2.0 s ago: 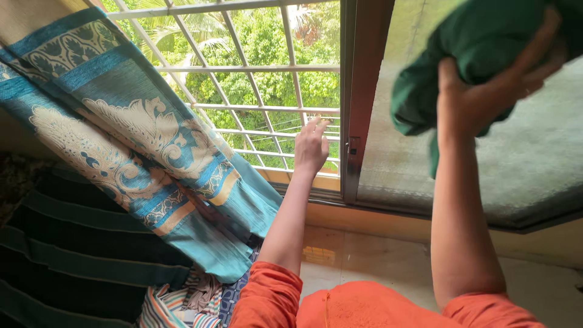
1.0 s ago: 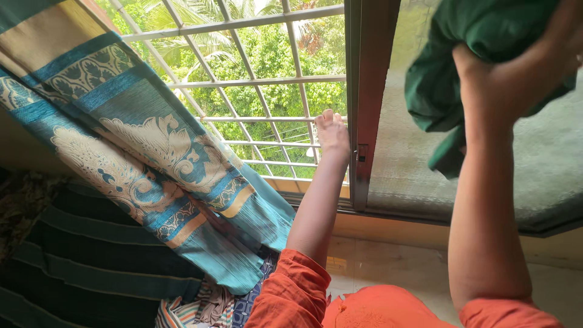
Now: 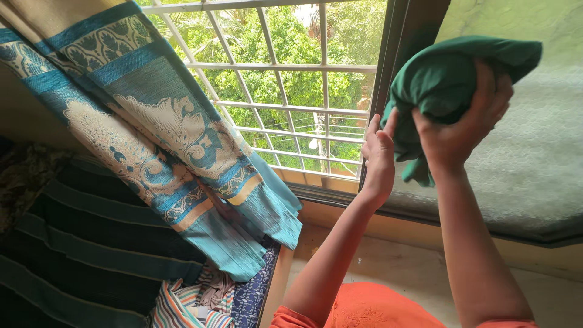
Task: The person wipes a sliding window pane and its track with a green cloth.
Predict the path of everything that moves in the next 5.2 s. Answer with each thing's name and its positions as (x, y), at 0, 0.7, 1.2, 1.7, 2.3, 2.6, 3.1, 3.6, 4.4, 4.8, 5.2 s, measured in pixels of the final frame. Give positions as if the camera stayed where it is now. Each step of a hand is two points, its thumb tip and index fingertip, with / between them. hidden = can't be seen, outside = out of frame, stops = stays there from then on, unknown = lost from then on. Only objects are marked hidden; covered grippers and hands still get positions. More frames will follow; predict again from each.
green cloth: (451, 89) (464, 93) (475, 103) (458, 105) (462, 91) (513, 56) (501, 93) (474, 117) (513, 96) (477, 77) outside
left hand: (381, 133)/(391, 113) (338, 142)/(343, 113) (338, 144)/(344, 113) (340, 143)/(344, 112) (340, 143)/(341, 113) (343, 145)/(343, 112) (343, 147)/(344, 114) (347, 142)/(344, 116) (347, 137)/(347, 136) (359, 129)/(348, 126) (347, 130)/(346, 132)
right hand: (418, 115)/(468, 74) (442, 109)/(498, 63) (454, 112)/(507, 71) (436, 116)/(477, 80) (411, 108)/(462, 67) (479, 69)/outside (449, 106)/(486, 64) (429, 126)/(457, 95) (470, 105)/(543, 69) (442, 81)/(518, 54) (543, 105)/outside

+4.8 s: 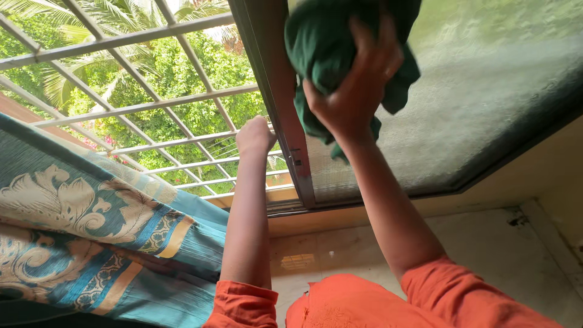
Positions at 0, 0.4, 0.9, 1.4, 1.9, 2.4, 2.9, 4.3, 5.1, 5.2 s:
green cloth: (349, 62) (446, 51) (404, 78) (403, 104) (331, 89) (426, 84) (490, 74) (527, 77) (311, 83) (322, 117)
left hand: (274, 132)/(263, 132) (262, 137)/(263, 138) (257, 140)/(258, 143) (248, 137)/(250, 126) (258, 145)/(254, 141) (266, 143)/(254, 142) (256, 156)/(253, 133) (372, 160)/(382, 133) (312, 198)/(289, 175) (311, 200)/(287, 177)
right hand: (323, 72)/(372, 34) (411, 73)/(473, 30) (367, 86)/(413, 54) (381, 104)/(424, 76) (306, 107)/(326, 68) (396, 98)/(453, 78) (527, 55)/(566, 48) (566, 50)/(581, 40) (282, 122)/(280, 91) (296, 147)/(291, 124)

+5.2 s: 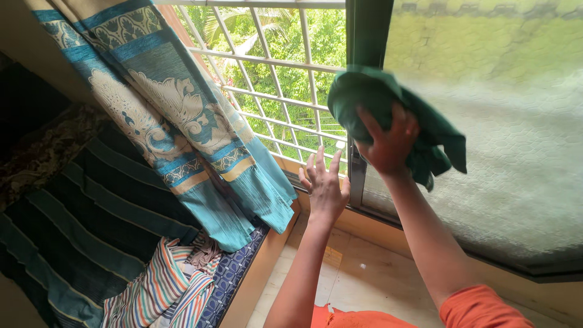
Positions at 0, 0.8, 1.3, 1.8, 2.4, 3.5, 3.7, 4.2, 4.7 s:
green cloth: (390, 117) (389, 146) (399, 91) (410, 82) (419, 126) (486, 97) (558, 131) (578, 144) (431, 74)
left hand: (347, 181)/(338, 152) (346, 188)/(334, 158) (349, 203)/(337, 175) (359, 203)/(346, 172) (370, 217)/(357, 184) (379, 221)/(367, 186) (375, 220)/(362, 185) (356, 211)/(339, 182) (353, 207)/(336, 179)
right hand: (358, 132)/(361, 108) (368, 156)/(371, 128) (369, 109)/(390, 77) (382, 97)/(416, 63) (398, 135)/(402, 105) (443, 111)/(494, 74) (564, 139)/outside outside (400, 86)/(452, 46)

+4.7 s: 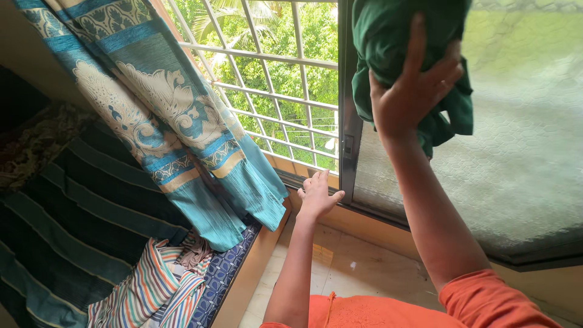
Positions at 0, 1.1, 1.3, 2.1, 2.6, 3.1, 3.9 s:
green cloth: (412, 59) (527, 153) (501, 163) (420, 45) (383, 115) (359, 110) (401, 80)
left hand: (343, 196)/(325, 170) (369, 215)/(355, 186) (356, 218)/(343, 189) (329, 202)/(309, 175) (375, 187)/(331, 143) (371, 137)/(329, 111) (396, 107)/(379, 77)
right hand: (384, 73)/(430, 31) (526, 155)/outside (482, 163)/(542, 179) (388, 35)/(441, 2) (368, 125)/(379, 99) (363, 149)/(379, 117) (273, 219)/(285, 225)

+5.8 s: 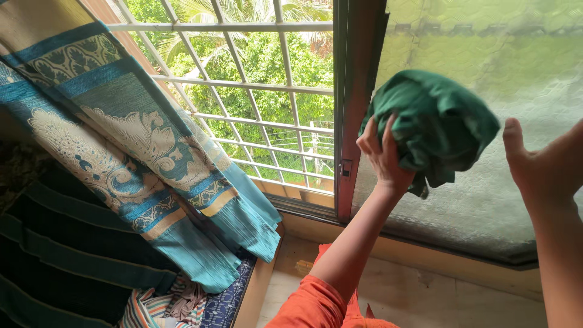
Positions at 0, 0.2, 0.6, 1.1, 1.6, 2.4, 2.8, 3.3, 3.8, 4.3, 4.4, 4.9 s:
green cloth: (430, 126) (431, 138) (458, 88) (453, 145) (498, 86) (440, 128) (447, 78) (424, 174) (451, 93) (433, 87) (435, 91) (413, 143)
left hand: (424, 144)/(392, 117) (424, 155)/(405, 130) (441, 115)/(420, 89) (419, 147)/(443, 129) (454, 93)/(493, 69) (426, 134)/(423, 108) (437, 106)/(394, 74) (419, 174)/(404, 148) (440, 110)/(404, 74) (427, 132)/(392, 103) (419, 147)/(390, 114) (401, 164)/(373, 135)
right hand: (517, 139)/outside (520, 135)/outside (520, 132)/outside (505, 123)/outside (519, 128)/outside (512, 127)/outside (512, 125)/outside (516, 128)/outside (516, 123)/outside (417, 121)/(435, 81) (420, 120)/(425, 84) (375, 161)/(388, 128)

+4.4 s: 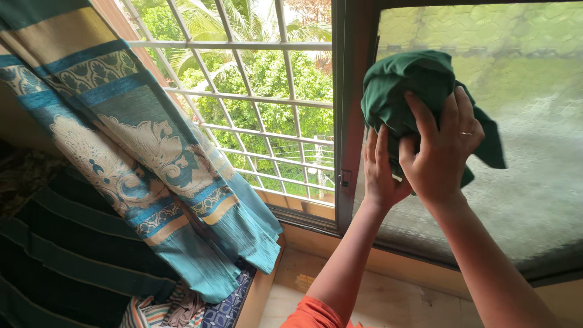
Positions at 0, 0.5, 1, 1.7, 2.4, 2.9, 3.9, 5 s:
green cloth: (421, 108) (403, 156) (509, 147) (445, 121) (407, 95) (564, 164) (429, 152) (469, 82)
left hand: (409, 160)/(380, 129) (392, 175)/(366, 148) (393, 162)/(394, 151) (364, 156)/(366, 151) (365, 169)/(366, 164) (384, 182)/(384, 176) (372, 160)/(395, 138) (396, 108)/(419, 75)
right hand: (409, 134)/(411, 101) (368, 173)/(380, 142) (484, 162)/(541, 138) (421, 136)/(466, 103) (385, 113)/(421, 73) (581, 143)/outside (431, 173)/(429, 151) (496, 112)/(514, 83)

